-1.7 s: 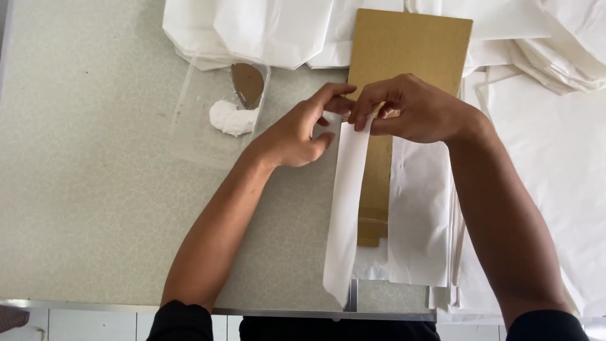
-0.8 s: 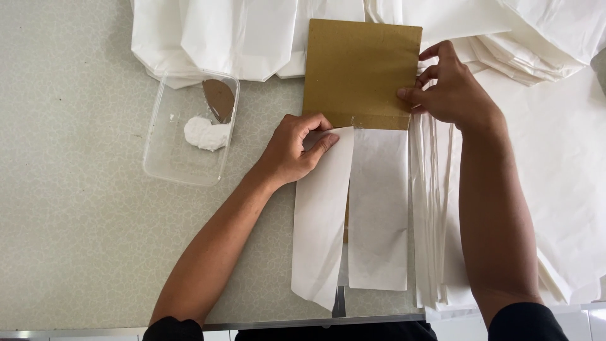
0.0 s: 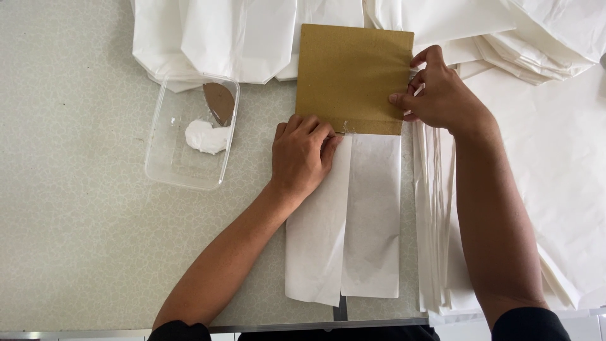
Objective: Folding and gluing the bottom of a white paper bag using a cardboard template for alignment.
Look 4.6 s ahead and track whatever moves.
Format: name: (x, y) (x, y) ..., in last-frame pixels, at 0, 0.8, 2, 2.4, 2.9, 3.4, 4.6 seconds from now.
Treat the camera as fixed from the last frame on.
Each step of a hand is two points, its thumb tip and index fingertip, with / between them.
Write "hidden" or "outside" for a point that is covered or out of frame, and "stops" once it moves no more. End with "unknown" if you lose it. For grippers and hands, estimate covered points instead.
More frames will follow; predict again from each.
golden-brown cardboard template: (353, 81) (348, 83) (355, 63) (355, 63) (355, 63) (355, 63) (343, 50)
white paper bag: (345, 216) (343, 217) (357, 202) (356, 200) (356, 199) (357, 198) (336, 185)
left hand: (340, 136)/(326, 141) (336, 137)/(326, 132) (344, 164)/(345, 128) (349, 179)/(344, 124) (352, 200)/(344, 122) (354, 201)/(344, 122) (320, 147)/(331, 111)
right hand: (393, 96)/(411, 72) (389, 99)/(408, 73) (357, 130)/(361, 112) (357, 131)/(358, 108) (352, 129)/(358, 111) (353, 167)/(356, 115) (356, 181)/(335, 157)

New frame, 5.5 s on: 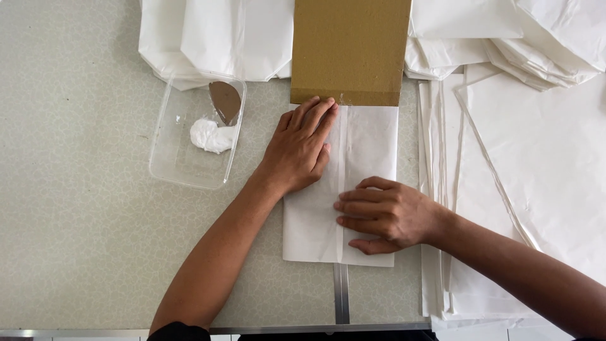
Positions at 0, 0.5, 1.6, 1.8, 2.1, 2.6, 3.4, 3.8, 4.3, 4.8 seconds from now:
white paper bag: (341, 185) (341, 185) (341, 185) (341, 185) (341, 185) (341, 185) (341, 185) (341, 185) (363, 188) (355, 189)
left hand: (325, 148)/(337, 109) (326, 145)/(336, 107) (335, 154)/(338, 109) (347, 167)/(337, 108) (349, 165)/(336, 106) (346, 183)/(338, 110) (330, 166)/(330, 99) (329, 165)/(331, 102) (339, 148)/(345, 110) (293, 119)/(312, 100)
right hand: (349, 245)/(341, 223) (347, 299)/(341, 270) (346, 266)/(343, 239) (345, 276)/(345, 246) (348, 300)/(348, 268) (342, 238)/(341, 213) (347, 139)/(348, 128) (348, 120)/(351, 81) (360, 94)/(368, 52) (317, 155)/(316, 125)

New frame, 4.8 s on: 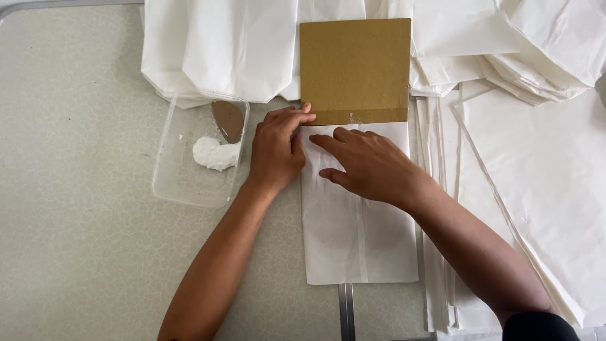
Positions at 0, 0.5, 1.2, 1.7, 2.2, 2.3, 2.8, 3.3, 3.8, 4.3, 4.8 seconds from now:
golden-brown cardboard template: (355, 72) (355, 72) (355, 72) (355, 72) (355, 72) (355, 72) (355, 72) (355, 72) (355, 72) (355, 72) (344, 93)
white paper bag: (359, 203) (359, 203) (359, 203) (359, 203) (359, 203) (359, 203) (359, 203) (359, 203) (359, 203) (359, 203) (335, 222)
left hand: (296, 136)/(315, 118) (289, 135)/(315, 122) (300, 128)/(314, 123) (300, 126)/(315, 121) (306, 131)/(316, 126) (306, 130)/(316, 126) (307, 132)/(315, 128) (303, 132)/(313, 123) (306, 131)/(315, 124) (305, 133)/(315, 124) (356, 174)/(365, 159)
right hand: (322, 172)/(319, 143) (305, 163)/(307, 134) (302, 178)/(305, 142) (307, 181)/(308, 149) (308, 184)/(305, 159) (306, 194)/(304, 169) (313, 258)/(311, 230) (309, 327)/(307, 283) (308, 254)/(310, 227) (307, 259)/(309, 232) (300, 282)/(294, 242)

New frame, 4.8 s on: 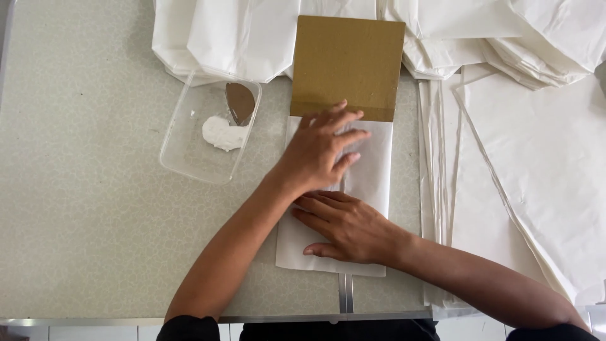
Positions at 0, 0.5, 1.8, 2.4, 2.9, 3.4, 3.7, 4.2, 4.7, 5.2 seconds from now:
golden-brown cardboard template: (347, 68) (330, 66) (336, 67) (336, 67) (336, 67) (336, 67) (336, 67) (346, 78) (348, 150) (351, 149)
white paper bag: (335, 195) (340, 189) (351, 188) (351, 188) (351, 188) (351, 188) (351, 188) (351, 188) (364, 234) (366, 237)
left hand: (356, 152)/(365, 138) (353, 158)/(366, 128) (350, 161)/(366, 129) (350, 160)/(366, 129) (360, 168)/(370, 126) (329, 147)/(341, 94) (331, 145)/(306, 71) (332, 117)/(280, 69) (342, 173)/(347, 145) (345, 171)/(351, 139)
right hand: (300, 252)/(295, 214) (399, 128)/(392, 113) (399, 238)/(395, 236) (396, 265)/(375, 188) (365, 217)/(369, 128) (362, 146)/(382, 82) (365, 145)/(386, 70) (404, 100)/(405, 95) (401, 124)/(388, 118) (383, 148)/(377, 106)

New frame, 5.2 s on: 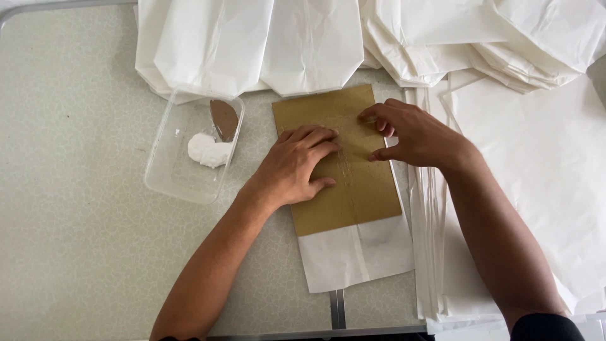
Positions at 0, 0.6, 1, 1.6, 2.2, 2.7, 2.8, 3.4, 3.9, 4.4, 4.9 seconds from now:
golden-brown cardboard template: (338, 161) (337, 160) (337, 161) (338, 158) (348, 118) (335, 71) (333, 70) (335, 75) (331, 74) (333, 82) (326, 78)
white paper bag: (355, 251) (355, 252) (356, 252) (356, 252) (339, 208) (328, 188) (328, 188) (328, 188) (350, 206) (351, 211) (398, 197)
left hand: (333, 184)/(338, 150) (336, 189)/(339, 143) (338, 189)/(339, 146) (333, 243)/(359, 173) (327, 138)/(333, 135) (406, 294)/(360, 282) (351, 313)/outside (400, 276)/(371, 270) (328, 177)/(340, 153) (334, 191)/(341, 157) (318, 175)/(319, 177)
right hand: (370, 160)/(363, 117) (368, 161)/(367, 110) (372, 141)/(370, 106) (378, 125)/(373, 111) (395, 105)/(378, 102) (390, 91)/(393, 99) (391, 90)/(390, 99) (394, 83)/(390, 88) (389, 86)/(392, 80) (363, 110)/(373, 100) (413, 77)/(393, 57)

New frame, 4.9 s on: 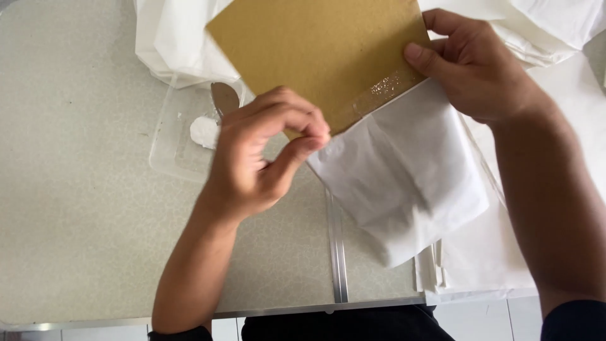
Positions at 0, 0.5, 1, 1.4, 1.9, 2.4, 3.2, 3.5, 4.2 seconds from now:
golden-brown cardboard template: (327, 55) (314, 224) (337, 258) (341, 265) (339, 257) (339, 257) (339, 257) (339, 257) (332, 261)
white paper bag: (398, 170) (488, 97) (357, 118) (340, 134) (339, 132) (339, 135) (340, 137) (338, 135) (338, 146)
left hand: (322, 140)/(323, 144) (234, 132)/(220, 126) (286, 110)/(291, 104) (327, 109)/(319, 92) (321, 120)/(306, 90) (323, 124)/(313, 91) (324, 121)/(310, 89) (326, 116)/(309, 85) (325, 133)/(307, 105)
right hand: (412, 49)/(392, 32) (287, 169)/(327, 158) (281, 242)/(310, 212) (284, 254)/(290, 226) (349, 71)/(354, 57) (322, 55)/(360, 70) (306, 49)/(354, 58) (301, 45)/(350, 53) (307, 86)/(321, 113)

